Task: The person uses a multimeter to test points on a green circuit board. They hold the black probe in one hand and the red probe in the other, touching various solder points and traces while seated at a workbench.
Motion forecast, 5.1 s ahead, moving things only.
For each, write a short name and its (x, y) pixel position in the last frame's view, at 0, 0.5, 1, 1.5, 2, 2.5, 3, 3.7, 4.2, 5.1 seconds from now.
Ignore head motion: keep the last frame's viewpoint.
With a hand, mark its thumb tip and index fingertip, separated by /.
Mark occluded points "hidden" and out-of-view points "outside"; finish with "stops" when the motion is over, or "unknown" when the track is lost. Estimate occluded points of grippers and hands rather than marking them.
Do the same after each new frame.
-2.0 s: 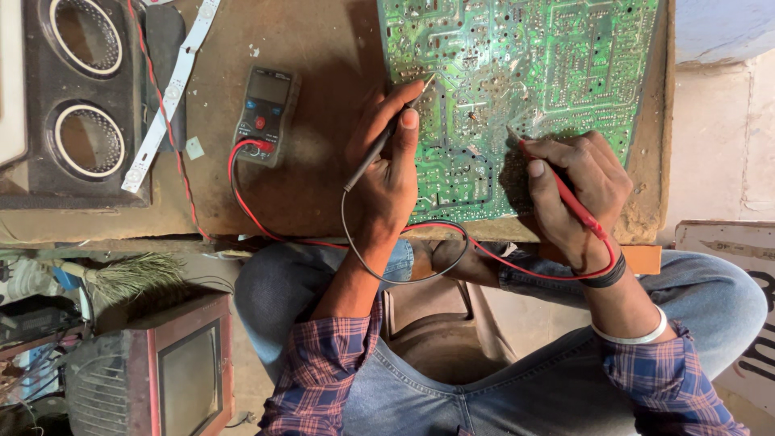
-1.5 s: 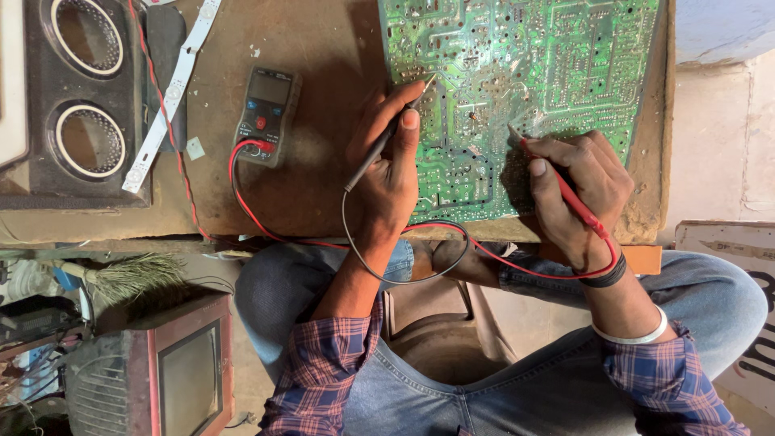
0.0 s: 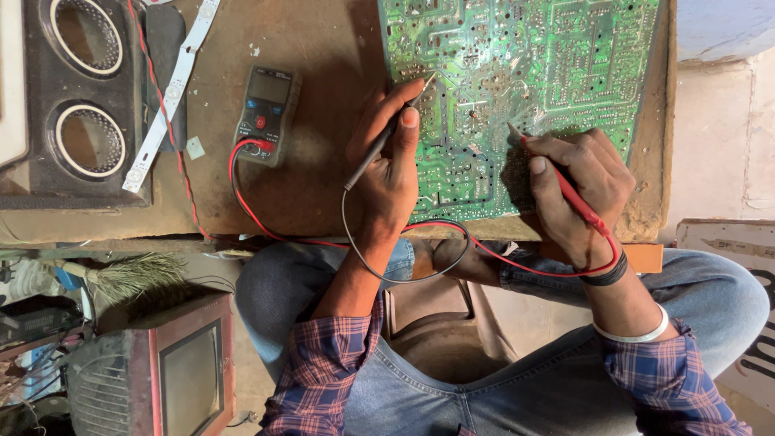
black multimeter probe: (384, 137) (384, 138) (384, 139) (384, 136) (387, 137) (388, 135) (386, 135) (385, 135) (387, 135) (365, 118)
red multimeter probe: (562, 184) (564, 183) (564, 183) (571, 179) (565, 203) (565, 201) (565, 203) (569, 204) (574, 206) (546, 215)
left hand: (413, 110)/(415, 86) (413, 111)/(415, 87) (412, 111)/(414, 86) (414, 109)/(417, 87) (415, 108)/(420, 87) (417, 107)/(420, 87) (415, 107)/(417, 85) (414, 108)/(419, 87) (418, 106)/(418, 83) (399, 98)/(397, 73)
right hand: (535, 154)/(539, 147) (535, 153)/(539, 149) (537, 151)/(538, 147) (542, 150)/(559, 148) (535, 174)/(546, 171) (535, 172)/(546, 171) (535, 176)/(546, 176) (543, 175)/(550, 175) (544, 176)/(553, 175) (524, 185)/(534, 181)

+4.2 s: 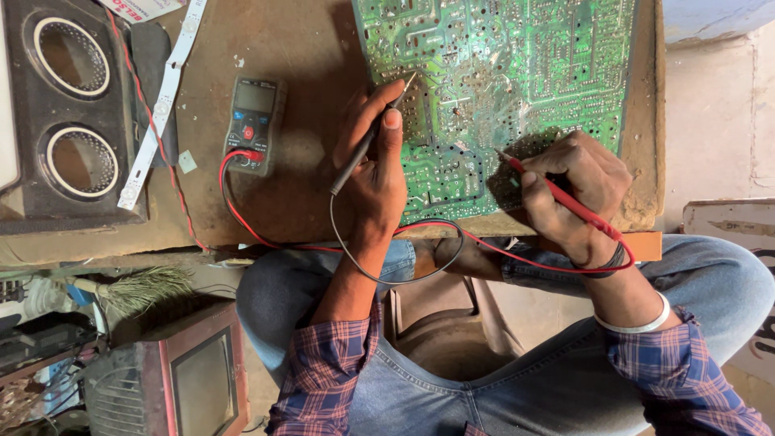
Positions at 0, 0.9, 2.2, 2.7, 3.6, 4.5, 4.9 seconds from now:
black multimeter probe: (368, 139) (347, 123) (349, 141) stops
red multimeter probe: (562, 197) (535, 208) (553, 202) (557, 151) (542, 198) (536, 198) (533, 196)
left hand: (396, 108)/(395, 84) (378, 101)/(376, 76) (374, 111)/(374, 90) stops
right hand: (530, 169)/(539, 167) (511, 179)/(520, 174) (519, 182)/(530, 176) (573, 142)/(553, 107) (511, 165)/(504, 160) stops

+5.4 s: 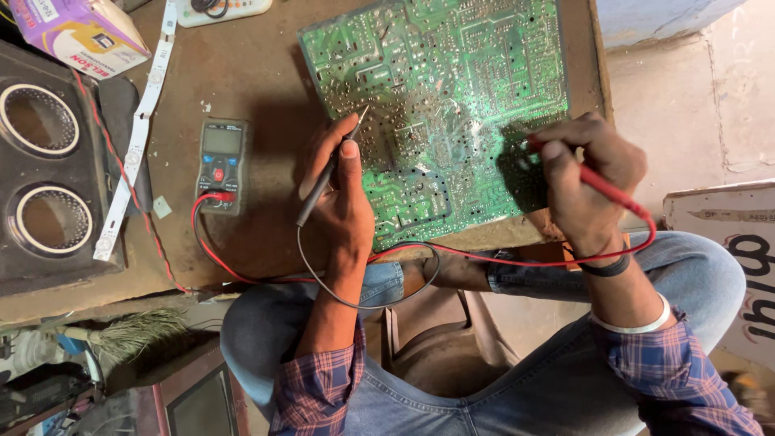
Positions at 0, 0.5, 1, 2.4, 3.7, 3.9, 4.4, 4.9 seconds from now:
black multimeter probe: (327, 171) (330, 170) (331, 172) (333, 171) (372, 84) (359, 102) (333, 129) (340, 137)
red multimeter probe: (586, 176) (549, 178) (548, 179) (564, 184) (584, 125) (584, 140) (602, 148) (604, 150)
green circuit board: (446, 105) (446, 105) (446, 105) (446, 105) (460, 78) (453, 91) (458, 88) (465, 90)
left hand: (349, 141)/(348, 120) (353, 142)/(353, 119) (353, 143)/(352, 120) (354, 141)/(355, 120) (355, 101)/(364, 75) (359, 105)/(370, 78) (360, 109)/(365, 81) (370, 112)/(374, 86)
right hand: (554, 137)/(547, 135) (525, 146)/(519, 145) (522, 148)/(519, 147) (531, 154)/(525, 151) (591, 95)/(628, 52) (591, 110)/(621, 67) (620, 112)/(639, 71) (624, 112)/(641, 73)

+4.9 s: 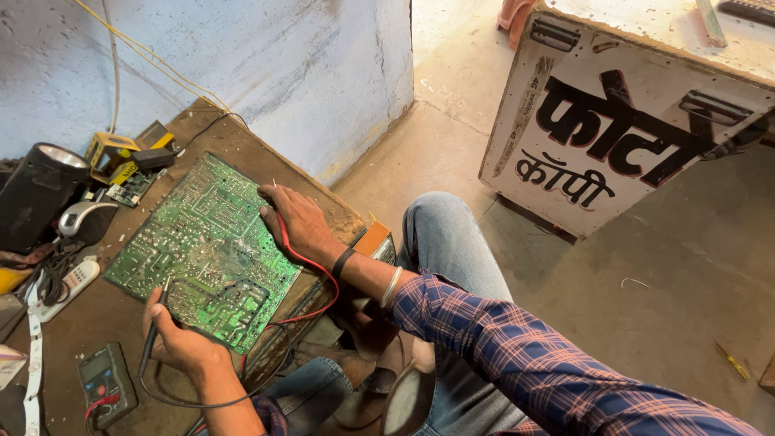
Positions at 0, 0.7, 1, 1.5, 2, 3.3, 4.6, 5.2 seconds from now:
black multimeter probe: (153, 332) (153, 332) (154, 334) (153, 331) (150, 323) (146, 331) (147, 326) (216, 332)
red multimeter probe: (281, 222) (280, 223) (281, 223) (280, 226) (280, 222) (276, 230) (253, 281) (255, 265)
green circuit board: (208, 252) (207, 254) (207, 255) (208, 258) (205, 250) (194, 260) (201, 255) (201, 255)
left hand: (157, 304)/(159, 290) (157, 306)/(157, 290) (160, 306)/(161, 291) (160, 305)/(165, 289) (155, 298)/(161, 284) (150, 310)/(161, 298) (153, 318)/(146, 312) (229, 321)/(221, 315)
right hand: (257, 205)/(258, 185) (256, 206)/(255, 187) (256, 207)/(256, 188) (258, 209)/(257, 190) (261, 210)/(260, 189) (253, 218)/(252, 200) (222, 285)/(215, 272) (232, 272)/(218, 244)

